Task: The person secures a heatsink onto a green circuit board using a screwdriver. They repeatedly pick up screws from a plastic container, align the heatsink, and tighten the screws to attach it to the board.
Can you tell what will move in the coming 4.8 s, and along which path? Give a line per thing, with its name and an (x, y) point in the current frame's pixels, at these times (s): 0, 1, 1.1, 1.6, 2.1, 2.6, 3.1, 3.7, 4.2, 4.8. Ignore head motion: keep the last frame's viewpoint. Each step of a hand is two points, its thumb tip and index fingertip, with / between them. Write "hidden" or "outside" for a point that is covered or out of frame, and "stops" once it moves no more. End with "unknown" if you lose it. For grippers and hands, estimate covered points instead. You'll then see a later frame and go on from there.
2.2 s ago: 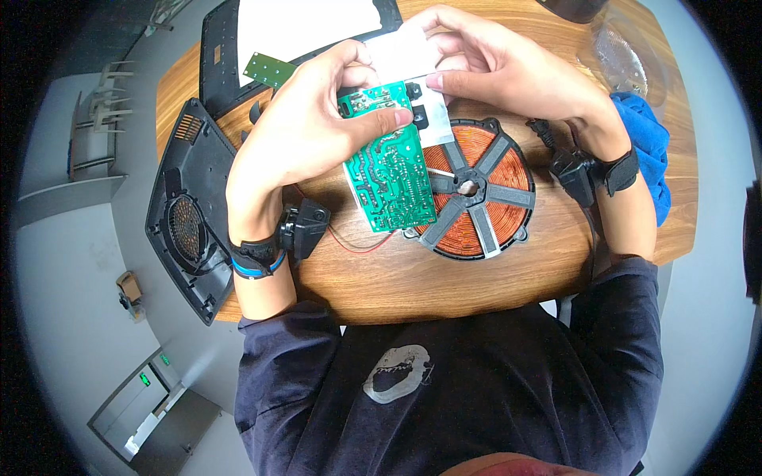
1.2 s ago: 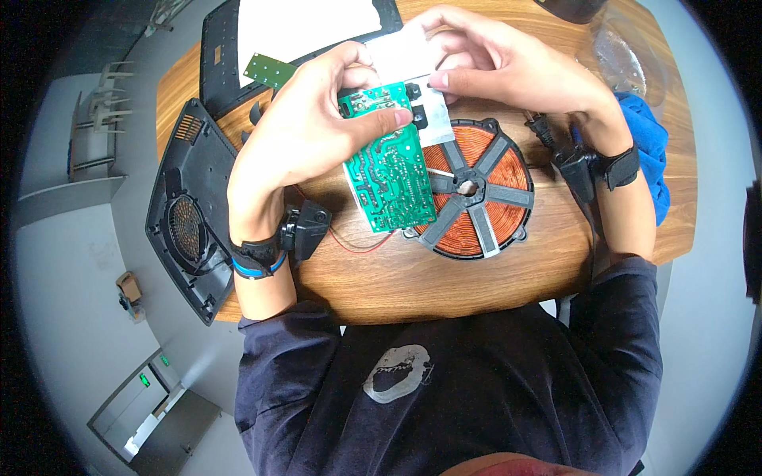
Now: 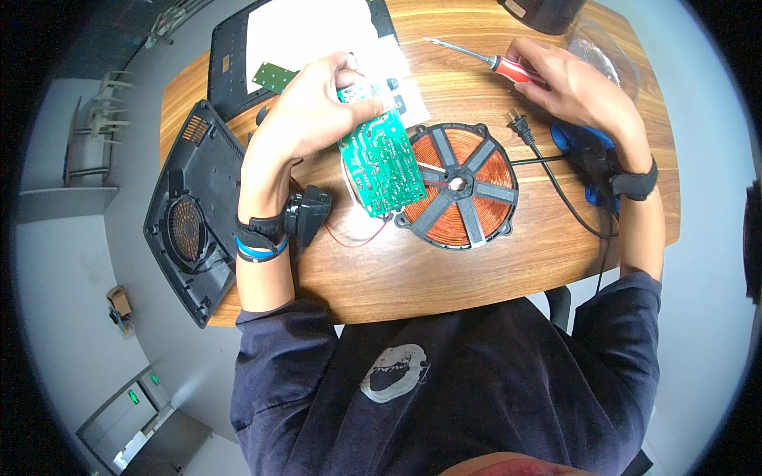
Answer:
stars-and-stripes screwdriver: (510, 69) (501, 91) (502, 91) (497, 91) (495, 90) (489, 83) (449, 51) (447, 56) (457, 61) (452, 51)
right hand: (524, 83)/(519, 61) (527, 101)/(522, 73) (529, 103)/(524, 74) (527, 104)/(521, 77) (524, 104)/(517, 74) (527, 96)/(505, 62) (483, 62)/(491, 23) (462, 81)/(492, 9) (497, 86)/(506, 42) (487, 74)/(517, 25)

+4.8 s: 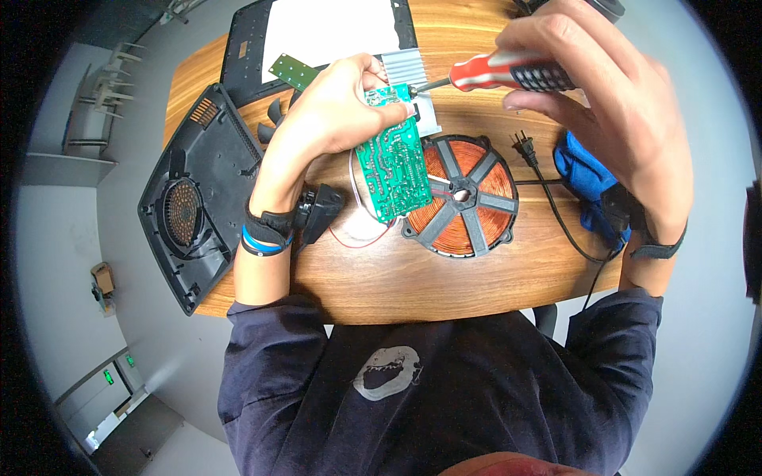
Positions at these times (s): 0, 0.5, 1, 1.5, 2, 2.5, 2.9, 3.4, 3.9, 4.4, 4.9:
stars-and-stripes screwdriver: (480, 73) (476, 84) (478, 84) (491, 84) (496, 87) (495, 90) (496, 89) (494, 89) (491, 91) (493, 95) (511, 78)
left hand: (399, 113)/(381, 90) (401, 114)/(381, 94) (397, 115)/(380, 97) (398, 114)/(388, 93) (397, 116)/(388, 94) (404, 117)/(398, 90) (405, 119)/(401, 86) (403, 119)/(401, 92) (402, 118)/(400, 72) (397, 120)/(396, 71) (395, 121)/(398, 63)
right hand: (509, 99)/(542, 57) (518, 119)/(541, 69) (500, 104)/(530, 59) (505, 104)/(540, 58) (522, 114)/(548, 66) (523, 114)/(535, 75) (525, 115)/(531, 83) (527, 121)/(539, 86) (527, 121)/(545, 87) (531, 116)/(554, 87) (544, 102)/(574, 73)

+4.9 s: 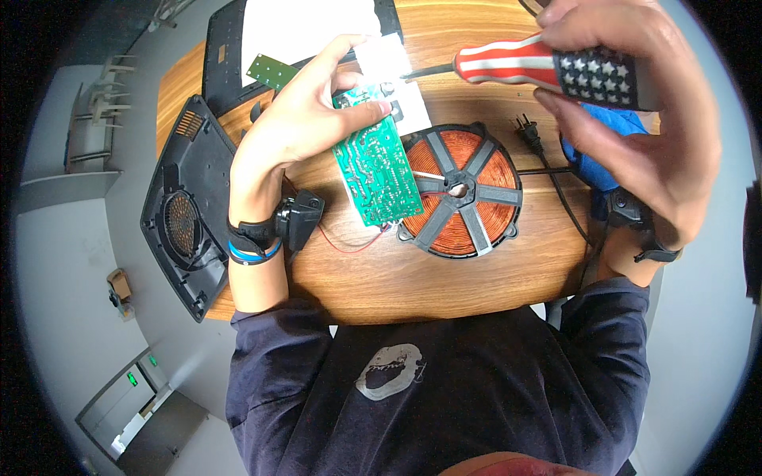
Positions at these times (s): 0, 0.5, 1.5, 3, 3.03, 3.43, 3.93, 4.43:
silver finned heatsink: (393, 82) (395, 80) (403, 84) (424, 88) (423, 88) (425, 95) (417, 110) (419, 112)
stars-and-stripes screwdriver: (500, 62) (515, 25) hidden (498, 50) stops
left hand: (382, 114)/(381, 48) (384, 112)/(383, 49) (392, 112)/(386, 60) (391, 113)/(392, 43) (390, 113)/(392, 44) (390, 111)/(392, 48) stops
right hand: (545, 90)/(582, 53) (540, 37)/(562, 12) (414, 43)/(403, 20) (464, 102)/(419, 77) (463, 102)/(418, 77) (453, 113)/(424, 91) (435, 134)/(416, 106) (435, 135)/(417, 106)

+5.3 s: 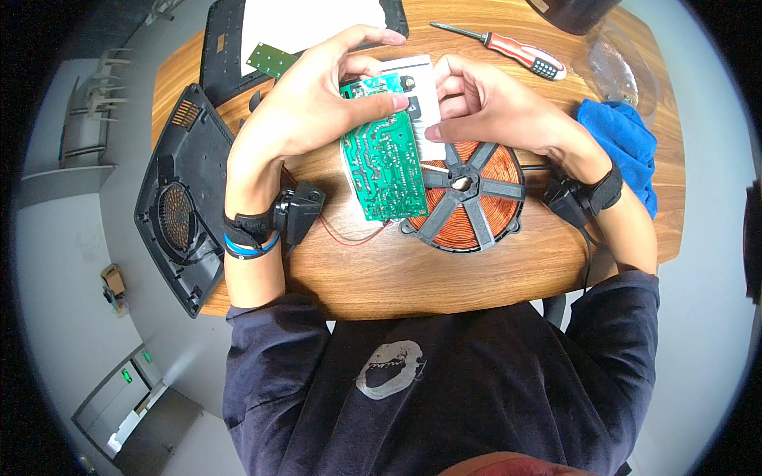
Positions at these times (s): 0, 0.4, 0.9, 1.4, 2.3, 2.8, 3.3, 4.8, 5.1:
silver finned heatsink: (417, 107) (422, 104) (421, 104) (424, 103) (472, 72) (438, 83) (422, 86) stops
left hand: (395, 107)/(405, 46) (393, 106)/(404, 46) (393, 105)/(404, 50) (395, 109)/(407, 47) (396, 119)/(406, 83) (399, 127)/(401, 89) (402, 128)/(385, 83) (401, 125)/(410, 58) (404, 122)/(413, 59)
right hand: (429, 134)/(419, 102) (438, 131)/(422, 96) (437, 131)/(419, 97) (443, 127)/(420, 92) (482, 58)/(479, 42) (418, 47)/(429, 47) (421, 59)/(413, 50) (440, 102)/(398, 49) (437, 102)/(398, 49)

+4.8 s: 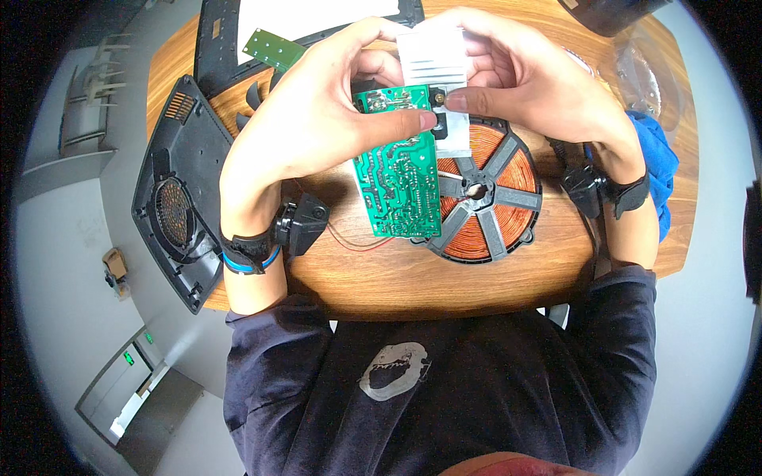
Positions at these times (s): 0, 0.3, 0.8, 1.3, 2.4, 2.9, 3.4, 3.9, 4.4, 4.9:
large green circuit board: (398, 162) (397, 161) (399, 159) (396, 155) (402, 147) (406, 146) (404, 144) (401, 147) stops
silver finned heatsink: (437, 89) (437, 89) (440, 87) (431, 79) (430, 73) (434, 71) (433, 71) (427, 75) stops
stars-and-stripes screwdriver: (576, 61) (576, 61) (576, 61) (541, 40) (546, 25) (529, 52) (508, 54) (421, 78) (445, 91) (448, 84)
left hand: (414, 127)/(427, 52) (418, 125)/(430, 53) (419, 109)/(428, 52) (426, 96)/(427, 61) (410, 81)/(423, 16) (408, 79)/(429, 22) (412, 79)/(428, 23) (413, 81)/(420, 29) (414, 78)/(423, 30) (419, 76)/(424, 24)
right hand: (460, 106)/(413, 41) (457, 106)/(414, 42) (455, 99)/(418, 34) (509, 53)/(491, 11) (612, 62)/(581, 5) (616, 79)/(559, 32) (597, 69)/(536, 30) (541, 112)/(461, 39) (523, 112)/(480, 14) (493, 98)/(504, 2)

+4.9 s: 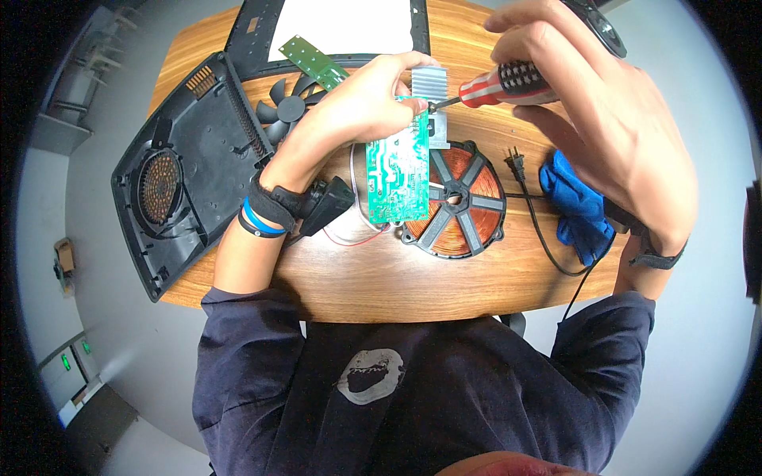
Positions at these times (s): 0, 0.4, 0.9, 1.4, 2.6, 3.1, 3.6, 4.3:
stars-and-stripes screwdriver: (481, 89) (489, 88) (504, 93) (496, 84) (495, 92) (500, 96) (500, 97) (504, 87)
right hand: (505, 99)/(519, 54) (536, 106)/(533, 67) (552, 116)/(545, 72) (538, 96)/(546, 59) (534, 111)/(548, 62) (542, 118)/(546, 62) (539, 117)/(547, 69) (523, 102)/(542, 51)

